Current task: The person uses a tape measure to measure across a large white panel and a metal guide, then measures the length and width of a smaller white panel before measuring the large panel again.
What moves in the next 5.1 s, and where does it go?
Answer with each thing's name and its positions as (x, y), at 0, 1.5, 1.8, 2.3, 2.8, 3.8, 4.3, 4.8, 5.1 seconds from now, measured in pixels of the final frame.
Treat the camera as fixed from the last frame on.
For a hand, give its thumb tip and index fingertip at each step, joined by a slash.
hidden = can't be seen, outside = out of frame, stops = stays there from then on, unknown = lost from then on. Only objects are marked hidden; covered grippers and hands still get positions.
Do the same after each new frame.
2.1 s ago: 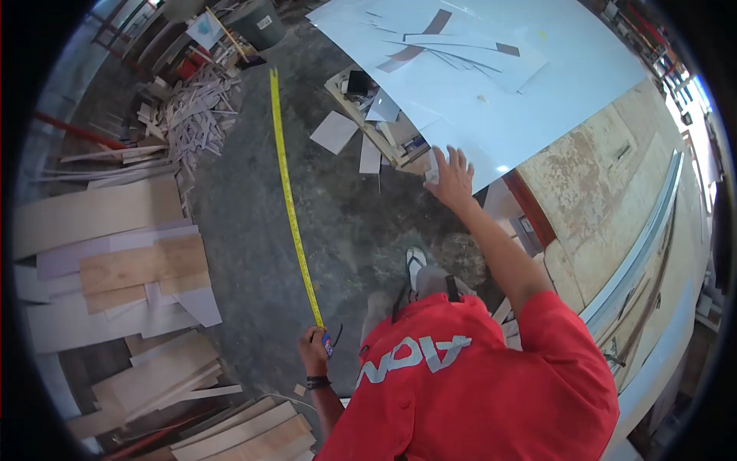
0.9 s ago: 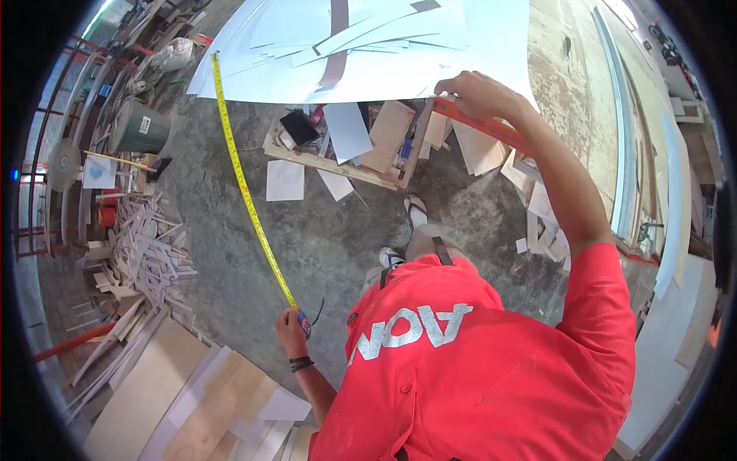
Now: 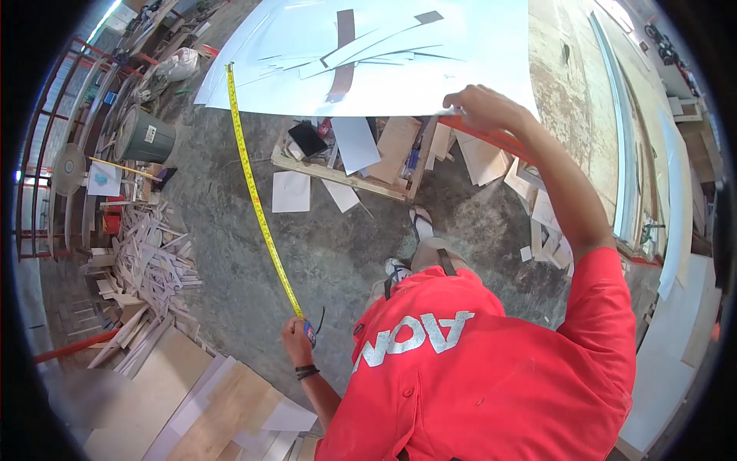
yellow tape measure: (254, 202) (626, 273) (641, 283) (662, 262) (664, 248) (661, 267) (662, 274) (665, 283) (664, 283)
smaller notched white panel: hidden (676, 222) (676, 222) (676, 222) (676, 222) (672, 226) (671, 231) stops
left hand: (301, 321)/(305, 320) (569, 303)/(564, 303) (598, 292)/(593, 292) (630, 260)/(625, 262) (641, 269)/(637, 272) (657, 245)/(654, 243) (659, 248)/(656, 246) (664, 257)/(661, 254) (663, 256)/(660, 253)
right hand: (468, 112)/(452, 108) (586, 329)/(585, 321) (610, 317)/(608, 310) (651, 295)/(649, 291) (661, 295)/(660, 295) (660, 280)/(659, 280) (658, 285)/(657, 284) stops

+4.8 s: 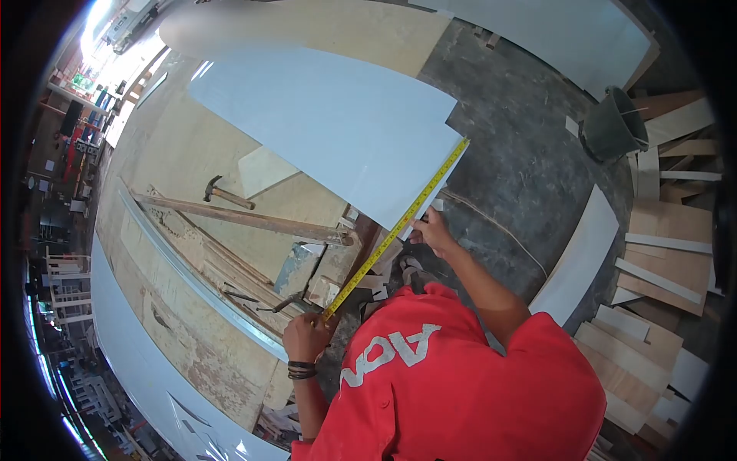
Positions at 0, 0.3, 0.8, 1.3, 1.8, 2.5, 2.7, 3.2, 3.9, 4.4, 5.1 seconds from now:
yellow tape measure: (396, 230) (396, 230) (395, 234) (395, 234) (395, 233) (397, 233) (397, 234) (397, 233) (397, 233) (398, 233) (396, 213)

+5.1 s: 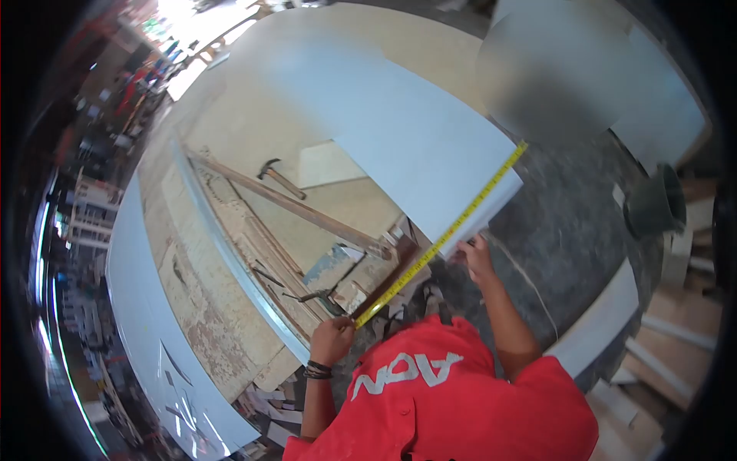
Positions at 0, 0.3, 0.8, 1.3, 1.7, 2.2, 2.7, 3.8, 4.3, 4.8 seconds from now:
yellow tape measure: (440, 242) (438, 220) (331, 226) (231, 389) (219, 397) (191, 345) (181, 332) (180, 283) (184, 274) (184, 273)
smaller notched white panel: (397, 138) (393, 113) (371, 84) stops
long metal guide bar: (230, 256) (230, 256) (230, 256) (230, 256) (230, 256) (230, 256) (230, 256) (193, 235) (205, 226) (202, 225)
left hand: (350, 327)/(351, 324) (357, 331)/(358, 328) (326, 380)/(332, 377) (279, 457)/(282, 453) (270, 460)/(273, 458) (220, 422)/(223, 422) (190, 395)/(195, 393) (161, 326)/(163, 326) (162, 314)/(164, 315) (162, 312)/(164, 313)
right hand: (458, 241)/(459, 233) (465, 207)/(465, 200) (425, 264)/(434, 271) (293, 327)/(299, 317) (279, 288)/(292, 283) (279, 295)/(287, 292) (273, 277)/(288, 265) (237, 318)/(232, 304) (246, 305)/(240, 294) (244, 303)/(239, 293)

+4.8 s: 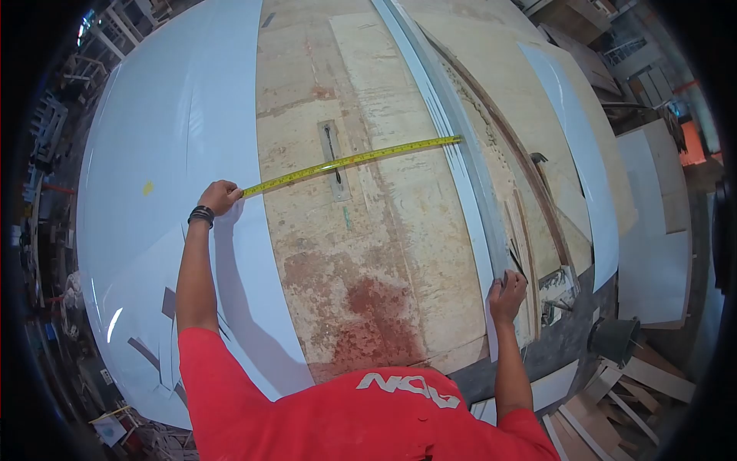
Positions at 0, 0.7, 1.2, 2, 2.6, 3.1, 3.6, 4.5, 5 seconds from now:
yellow tape measure: (346, 161) (306, 193) (176, 407) (185, 455) outside outside (218, 459) (289, 263) (350, 193)
large glossy white panel: (179, 196) (179, 196) (179, 196) (179, 196) (161, 288) (146, 285) (176, 196) stops
long metal guide bar: (466, 144) (463, 119) (458, 137) (453, 148) (456, 154) (447, 149) (470, 157) (481, 175) (474, 160)
left hand: (240, 192)/(236, 194) (257, 273)/(260, 277) (257, 443)/(265, 438) outside/(265, 455) outside outside outside (230, 396)/(229, 396) (236, 243)/(232, 245)
right hand: (501, 283)/(509, 272) (497, 281)/(506, 270) (501, 280)/(510, 265) (506, 286)/(508, 264) (481, 295)/(483, 270) (476, 297)/(480, 271) (498, 299)/(504, 273) (510, 309)/(515, 292) (506, 307)/(512, 289)

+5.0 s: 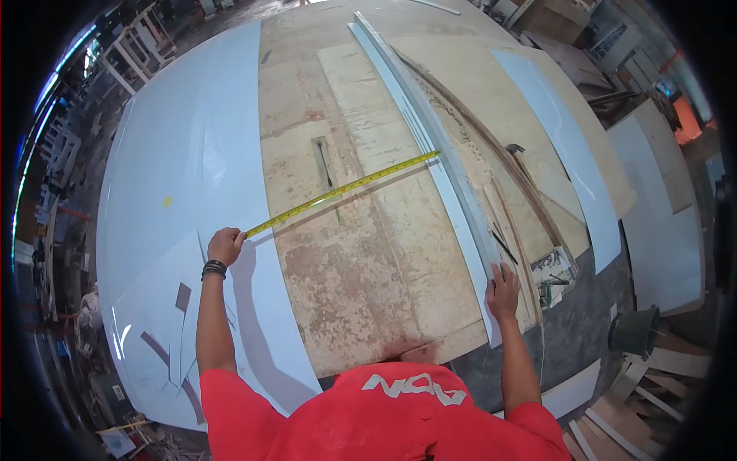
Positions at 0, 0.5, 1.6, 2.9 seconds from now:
yellow tape measure: (337, 191) (340, 178) (339, 177) (351, 172)
left hand: (243, 234)/(240, 238) (250, 206)/(247, 210) (252, 203)/(250, 205) (268, 194)/(264, 197)
right hand: (493, 284)/(494, 264) (490, 278)/(491, 259) (491, 277)/(493, 259) (464, 262)/(463, 248)

